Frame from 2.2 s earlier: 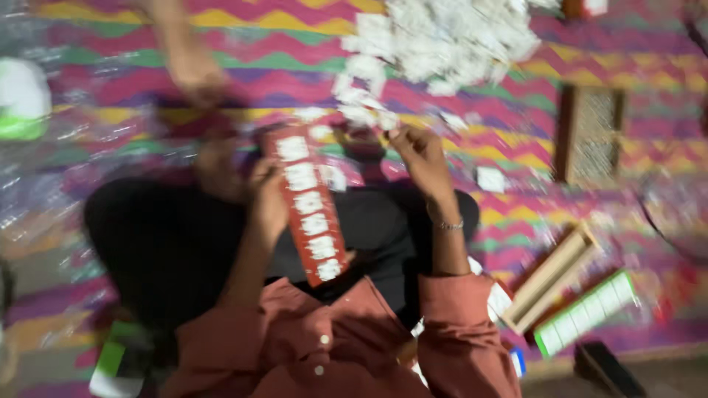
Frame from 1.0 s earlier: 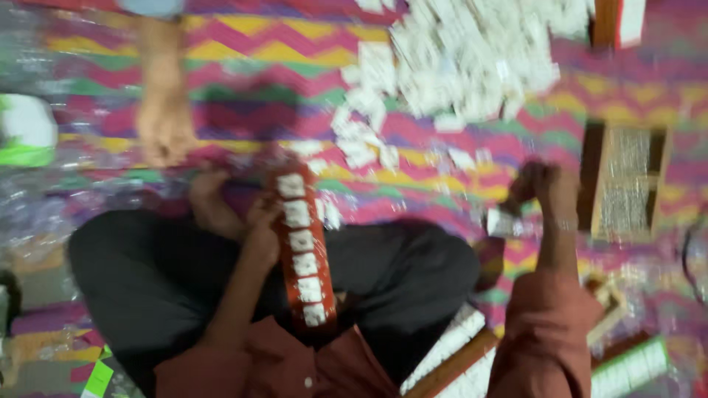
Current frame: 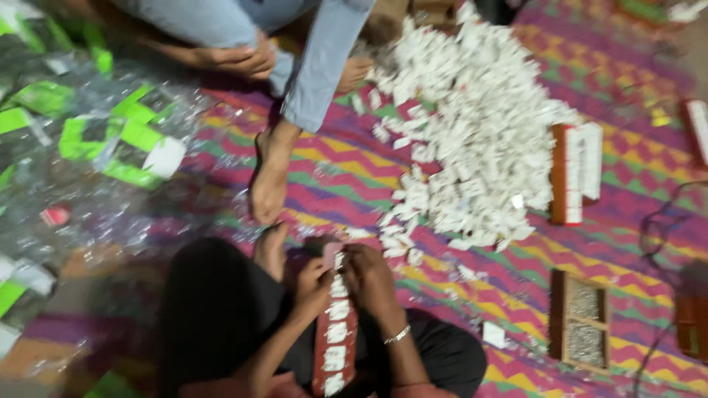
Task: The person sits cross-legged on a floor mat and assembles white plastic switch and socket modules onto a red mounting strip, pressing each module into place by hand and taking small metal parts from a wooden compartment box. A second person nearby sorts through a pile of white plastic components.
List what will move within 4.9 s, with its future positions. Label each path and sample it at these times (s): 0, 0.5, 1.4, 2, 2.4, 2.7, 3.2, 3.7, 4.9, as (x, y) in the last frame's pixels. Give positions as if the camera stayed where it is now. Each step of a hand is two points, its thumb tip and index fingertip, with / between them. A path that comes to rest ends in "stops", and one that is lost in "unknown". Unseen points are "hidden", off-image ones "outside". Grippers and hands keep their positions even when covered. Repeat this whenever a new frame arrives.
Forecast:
right hand: (349, 267)/(348, 256) (340, 262)/(342, 259) (332, 266)/(330, 259) (330, 261)/(329, 252) (330, 262)/(328, 252) (331, 262)/(327, 251) (328, 259)/(327, 250) (322, 254)/(321, 243) (328, 257)/(331, 246)

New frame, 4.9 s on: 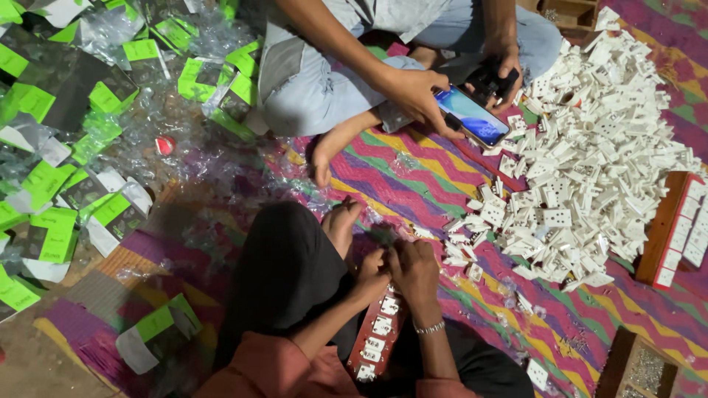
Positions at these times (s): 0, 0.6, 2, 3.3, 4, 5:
left hand: (393, 267)/(395, 251) (404, 267)/(407, 258) (394, 271)/(402, 261) (380, 274)/(382, 272) (381, 268)/(380, 268) (398, 282)/(403, 279)
right hand: (395, 253)/(401, 244) (405, 255)/(411, 248) (397, 262)/(403, 249) (413, 292)/(418, 284) (578, 373)/(583, 370) (479, 311)/(484, 302)

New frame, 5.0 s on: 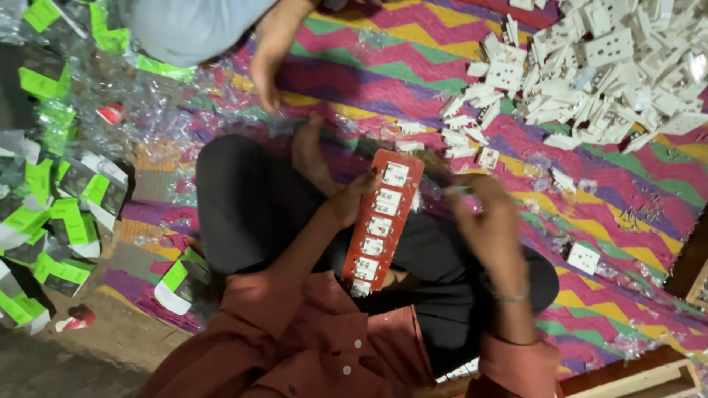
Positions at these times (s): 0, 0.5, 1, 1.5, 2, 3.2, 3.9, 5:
red mounting strip with white socket modules: (379, 224) (381, 219) (374, 216) (372, 215) (369, 220) (373, 217) (375, 214) (398, 175)
left hand: (379, 182)/(389, 178) (393, 192)/(394, 172) (396, 186)/(393, 165) (394, 180)/(394, 167) (387, 189)/(383, 173) (387, 186)/(381, 174) (389, 184)/(392, 171) (452, 204)/(466, 167)
right hand: (460, 195)/(467, 183) (399, 182)/(405, 173) (390, 172)/(395, 162) (384, 171)/(389, 161) (388, 185)/(389, 170) (391, 187)/(392, 156) (425, 169)/(412, 155) (473, 179)/(460, 163)

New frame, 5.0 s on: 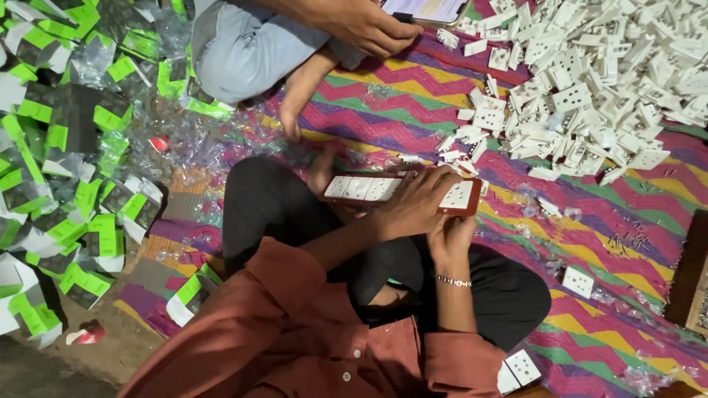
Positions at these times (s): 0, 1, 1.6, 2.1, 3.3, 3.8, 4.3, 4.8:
red mounting strip with white socket modules: (400, 192) (396, 195) (389, 213) (400, 221) (386, 240) (369, 241) (362, 243) (363, 242)
left hand: (448, 213)/(458, 179) (403, 164)/(410, 147) (399, 190)/(416, 182) (408, 201)/(423, 187) (394, 213)/(407, 207) (374, 215)/(393, 210) stops
right hand: (467, 199)/(456, 186) (453, 193)/(454, 186) (450, 190)/(445, 185) (436, 189)/(437, 177) (414, 202)/(413, 196) (392, 204)/(387, 199) (389, 202)/(379, 202) (389, 205)/(382, 196)

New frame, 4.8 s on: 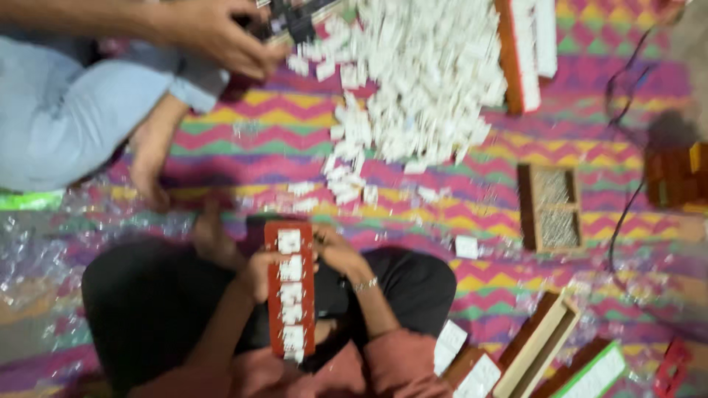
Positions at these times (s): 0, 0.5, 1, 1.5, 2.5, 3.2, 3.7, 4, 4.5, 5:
right hand: (303, 243)/(293, 236) (318, 242)/(308, 224) (433, 212)/(439, 211) (498, 194)/(503, 189) (492, 189)/(497, 191) (391, 213)/(390, 205) (318, 250)/(311, 239) (318, 244)/(315, 240) (327, 240)/(317, 234) (324, 237)/(311, 233)

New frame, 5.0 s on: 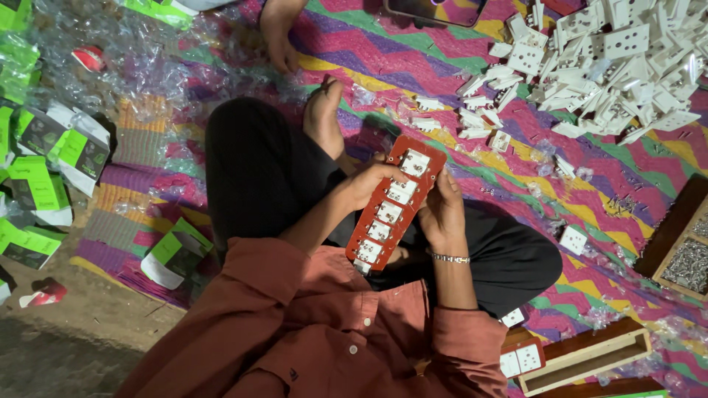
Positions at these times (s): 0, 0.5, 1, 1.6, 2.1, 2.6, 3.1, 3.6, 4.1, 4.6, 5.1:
red mounting strip with white socket modules: (394, 205) (392, 204) (390, 202) (389, 202) (389, 201) (379, 233) (402, 192) (397, 182) (369, 201) (370, 201) (375, 201)
left hand: (403, 177)/(416, 169) (403, 174)/(414, 171) (402, 169)/(414, 167) (401, 169)/(415, 165) (403, 166)/(416, 165) (365, 126)/(375, 117) (356, 141)/(367, 128) (347, 122)/(358, 108) (377, 168)/(386, 161) (375, 171)/(384, 161) (379, 170)/(391, 163)
right hand: (445, 171)/(429, 160) (443, 168)/(428, 166) (443, 162)/(431, 169) (451, 160)/(441, 170) (465, 160)/(455, 164) (356, 331)/(394, 273) outside (3, 274)/outside (494, 142)/(549, 106) (691, 176)/(707, 173) (615, 177)/(625, 176)

